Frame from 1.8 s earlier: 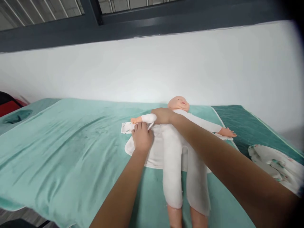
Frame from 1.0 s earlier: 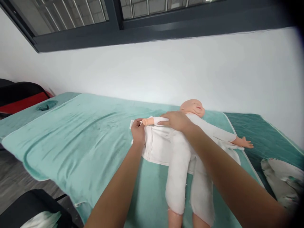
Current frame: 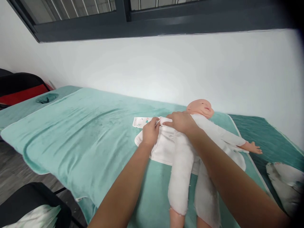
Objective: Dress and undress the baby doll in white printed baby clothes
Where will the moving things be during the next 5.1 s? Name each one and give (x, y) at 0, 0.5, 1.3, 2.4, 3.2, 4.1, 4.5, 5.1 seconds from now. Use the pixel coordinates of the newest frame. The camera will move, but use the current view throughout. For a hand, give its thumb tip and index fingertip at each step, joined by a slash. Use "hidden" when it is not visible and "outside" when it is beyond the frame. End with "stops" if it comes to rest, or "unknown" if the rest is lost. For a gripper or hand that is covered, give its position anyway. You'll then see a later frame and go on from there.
baby doll: (194, 144) (192, 143) (193, 138) (187, 143) (181, 132) (179, 132) (178, 132) (181, 133)
white printed baby jacket: (163, 144) (164, 144) (164, 139) (178, 144) (170, 127) (211, 145) (216, 147) (228, 151)
left hand: (158, 123)/(159, 120) (158, 121)/(160, 118) (159, 121)/(158, 124) (198, 115)/(192, 119) (228, 137)/(226, 134) (208, 125)/(214, 123) (204, 126)/(208, 123) (211, 128)/(211, 119)
right hand: (164, 122)/(168, 121) (166, 119)/(168, 117) (219, 129)/(216, 130) (205, 134)/(200, 125) (251, 134)/(244, 139) (262, 128)/(252, 132) unknown

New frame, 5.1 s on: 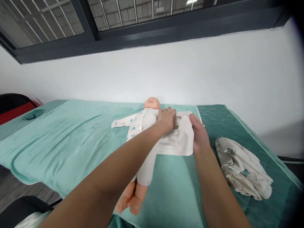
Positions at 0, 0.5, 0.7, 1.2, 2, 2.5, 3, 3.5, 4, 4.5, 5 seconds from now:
baby doll: (148, 129) (145, 136) stops
white printed baby jacket: (175, 136) (153, 130) (147, 130) (146, 129) (147, 129) (150, 129) (150, 129) (147, 130) (147, 131) (150, 130) (154, 123)
left hand: (172, 121)/(173, 113) (145, 112)/(149, 110) (136, 123)/(138, 120) (130, 134)/(132, 133) (131, 134)/(133, 134) (133, 146)/(134, 137) (135, 148)/(136, 134) (123, 150)/(128, 145) (128, 141)/(130, 150) (133, 121)/(136, 121) (137, 116)/(139, 117)
right hand: (189, 115)/(182, 115) (168, 127)/(162, 122) (162, 132)/(157, 125) (167, 126)/(165, 127) (160, 128)/(162, 137) (174, 151)/(169, 140) (166, 150)/(163, 143) (174, 151)/(170, 147) (166, 147)/(166, 154) (173, 125)/(168, 124) (171, 116)/(166, 114)

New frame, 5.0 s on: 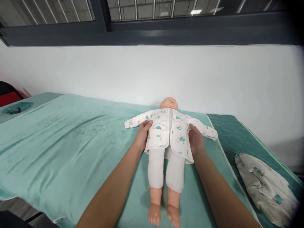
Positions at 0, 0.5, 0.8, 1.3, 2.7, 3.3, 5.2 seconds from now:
white printed baby jacket: (169, 130) (167, 131) (168, 131) (169, 130) (190, 141) (200, 147) (200, 147)
white printed baby pants: (267, 189) (267, 189) (267, 189) (267, 189) (267, 189) (267, 189) (149, 190)
left hand: (151, 121)/(151, 121) (130, 118)/(132, 117) (125, 121)/(118, 119) (144, 145)/(146, 136) (135, 138)/(135, 145) (136, 143)/(131, 156) (146, 167)/(146, 164)
right hand: (189, 124)/(182, 122) (202, 127)/(199, 122) (220, 138)/(223, 133) (187, 161)/(192, 146) (212, 149)/(205, 148) (244, 197)/(242, 185) unknown

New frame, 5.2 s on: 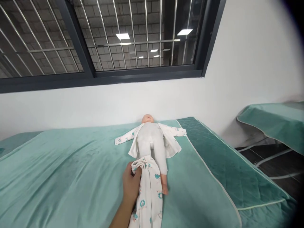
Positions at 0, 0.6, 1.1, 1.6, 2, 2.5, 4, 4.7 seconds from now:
white printed baby pants: (149, 193) (147, 193) (146, 202) (148, 188) (148, 176) (153, 175) (155, 166) (160, 168)
left hand: (141, 165)/(140, 164) (139, 164)/(137, 163) (144, 160)/(142, 158) (152, 148)/(147, 133) (147, 141)/(142, 148) (157, 152)/(157, 149) (155, 153)/(159, 145) (152, 146)/(165, 145)

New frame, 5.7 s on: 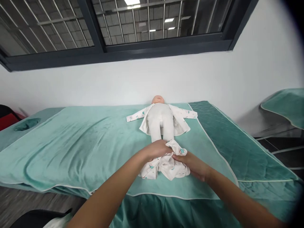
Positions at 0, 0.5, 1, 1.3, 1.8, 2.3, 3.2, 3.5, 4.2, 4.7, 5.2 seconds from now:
white printed baby pants: (166, 163) (170, 163) (167, 155) (165, 143) (166, 141) (163, 141) (159, 142) (160, 136) stops
left hand: (175, 153)/(176, 154) (177, 153)/(176, 156) (177, 145)/(177, 141) (170, 132)/(171, 131) (169, 136)/(172, 128) (159, 132)/(156, 125) (160, 133)/(161, 130) (160, 123)/(158, 125) (161, 131)/(159, 127) (154, 125)/(151, 126) (156, 124)/(155, 127)
right hand: (174, 155)/(166, 149) (174, 153)/(171, 151) (176, 143)/(173, 141) (176, 136)/(175, 131) (180, 134)/(180, 129) (184, 134)/(182, 127) (161, 126)/(163, 124) (166, 119)/(166, 119) (168, 118)/(167, 117) (160, 137)/(157, 134) (162, 124)/(159, 122)

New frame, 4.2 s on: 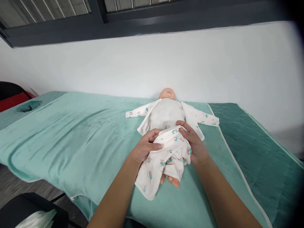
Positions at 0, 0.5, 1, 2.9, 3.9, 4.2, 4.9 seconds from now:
left hand: (163, 148)/(163, 137) (156, 134)/(152, 133) (159, 134)/(157, 136) unknown
right hand: (179, 129)/(177, 124) (161, 157)/(157, 147) (168, 135)/(164, 130) (168, 147)/(159, 139) (168, 145)/(161, 138) (169, 139)/(162, 135) (161, 152)/(155, 146)

